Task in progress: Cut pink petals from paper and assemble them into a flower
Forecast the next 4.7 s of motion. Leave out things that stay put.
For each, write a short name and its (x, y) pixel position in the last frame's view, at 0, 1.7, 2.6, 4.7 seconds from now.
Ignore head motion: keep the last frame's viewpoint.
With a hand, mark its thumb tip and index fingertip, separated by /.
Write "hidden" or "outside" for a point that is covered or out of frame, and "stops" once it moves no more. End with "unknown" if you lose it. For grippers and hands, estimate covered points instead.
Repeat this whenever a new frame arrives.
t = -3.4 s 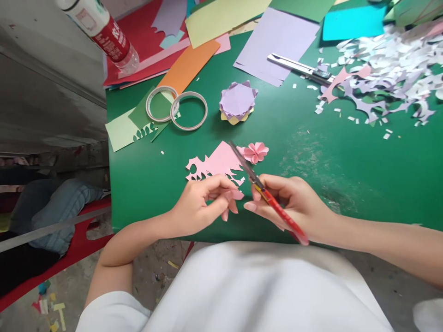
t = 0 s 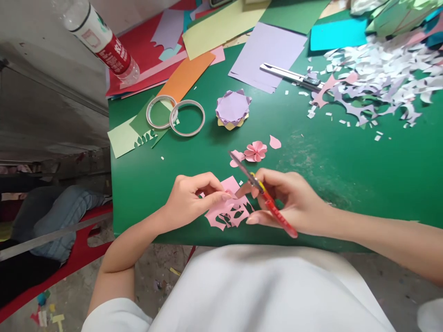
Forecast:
red and yellow scissors: (263, 192) hidden (312, 117) (316, 124)
jagged pink paper sheet: (227, 198) (227, 196) (233, 201) (296, 191)
lacy pink paper offcut: (235, 212) hidden (366, 74) (366, 74)
left hand: (232, 195)/(221, 199) (221, 206)/(211, 190) (223, 210)/(218, 202) (268, 189)/(286, 185)

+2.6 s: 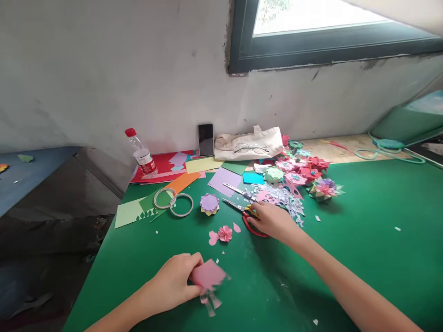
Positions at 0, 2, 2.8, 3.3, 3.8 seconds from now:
jagged pink paper sheet: (208, 276) (251, 268) (215, 220) (199, 225) (197, 223)
left hand: (200, 290)/(196, 279) (235, 267)/(246, 264) (214, 225)/(217, 235) (198, 228)/(199, 241) (197, 231)/(199, 242)
right hand: (248, 216)/(251, 211) (207, 150)/(209, 146) (248, 208)/(245, 204) (212, 153)/(214, 148) (212, 151)/(214, 148)

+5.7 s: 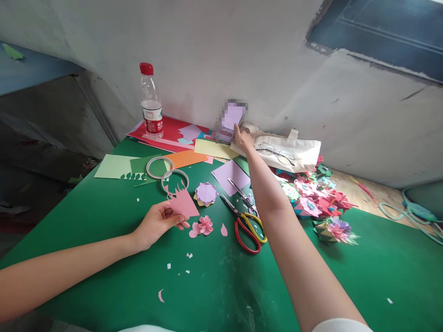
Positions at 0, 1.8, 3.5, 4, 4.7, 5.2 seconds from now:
left hand: (190, 215)/(184, 217) (190, 220)/(189, 224) (184, 216)/(180, 224) (185, 216)/(180, 224) (184, 212)/(177, 223) (185, 214)/(172, 226)

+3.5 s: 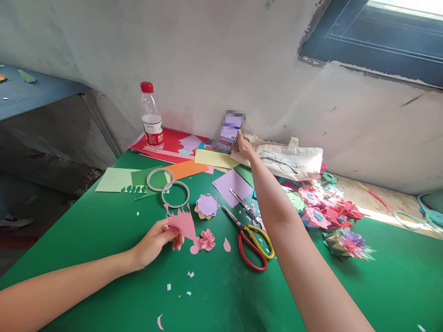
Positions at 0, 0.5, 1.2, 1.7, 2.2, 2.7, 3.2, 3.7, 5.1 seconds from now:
red and yellow scissors: (249, 238) (249, 238) (249, 238) (243, 234) (255, 238) (242, 256) (230, 267) (177, 266) (169, 251)
jagged pink paper sheet: (183, 224) (182, 225) (185, 220) (187, 221) (184, 221) (184, 225) (191, 263) (176, 222) (170, 204)
teardrop pink paper petal: (227, 245) (227, 245) (227, 245) (227, 245) (227, 245) (223, 245) (216, 248) stops
left hand: (184, 231)/(180, 240) (185, 231)/(180, 240) (184, 227)/(177, 239) (184, 230)/(172, 242) (181, 226)/(174, 243) (181, 228)/(179, 250) (181, 265)/(182, 278) (175, 228)/(180, 244) (174, 213)/(178, 222)
right hand: (231, 141)/(233, 140) (231, 142)/(233, 141) (232, 144)/(235, 140) (245, 245)/(242, 233) (250, 240)/(256, 240) (231, 249)/(243, 254) (221, 263)/(231, 260) outside/(166, 308) (252, 253)/(260, 228)

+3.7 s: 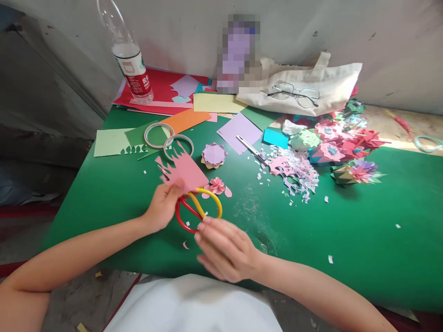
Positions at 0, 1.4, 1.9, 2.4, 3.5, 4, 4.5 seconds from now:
red and yellow scissors: (195, 207) (184, 196) (189, 207) (225, 199) (219, 210) (215, 217) (215, 216)
jagged pink paper sheet: (186, 172) (176, 156) (189, 173) (178, 176) (177, 177) (187, 191) (190, 195)
left hand: (185, 177)/(194, 192) (182, 164)/(187, 173) (190, 178)/(200, 189) (172, 177)/(184, 192) (188, 179)/(191, 204) (197, 192)/(196, 221) (201, 199)/(198, 223)
right hand: (198, 257)/(191, 238) (263, 192)/(273, 168) (195, 224)/(193, 219) (222, 199)/(224, 196) (221, 232)/(221, 217) (216, 237)/(218, 225) (216, 230)/(218, 224)

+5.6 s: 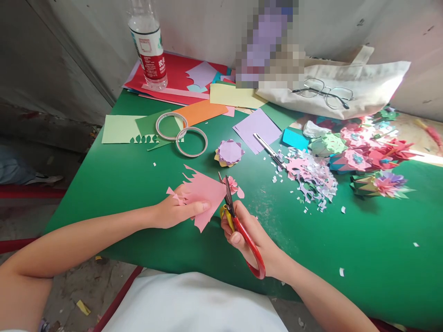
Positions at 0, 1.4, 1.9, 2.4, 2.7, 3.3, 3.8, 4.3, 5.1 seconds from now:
red and yellow scissors: (235, 219) (236, 219) (234, 219) (232, 219) (232, 219) (233, 218) (225, 225) stops
jagged pink paper sheet: (204, 196) (199, 189) (194, 188) (191, 187) (190, 186) (201, 173) (191, 181) (195, 172) (204, 170)
left hand: (211, 203)/(207, 220) (204, 196)/(180, 205) (201, 197)/(172, 200) (200, 196)/(170, 199) (198, 195)/(170, 199) (189, 161)/(190, 188) (210, 193)/(205, 217) (210, 190)/(201, 205) (199, 186)/(193, 201)
right hand: (230, 234)/(231, 226) (232, 235)/(239, 226) (230, 236)/(239, 227) (226, 235)/(239, 228) (226, 234)/(240, 228) (229, 229)/(233, 228) (218, 239)/(226, 233) (222, 236)/(231, 232) (218, 239)/(231, 235)

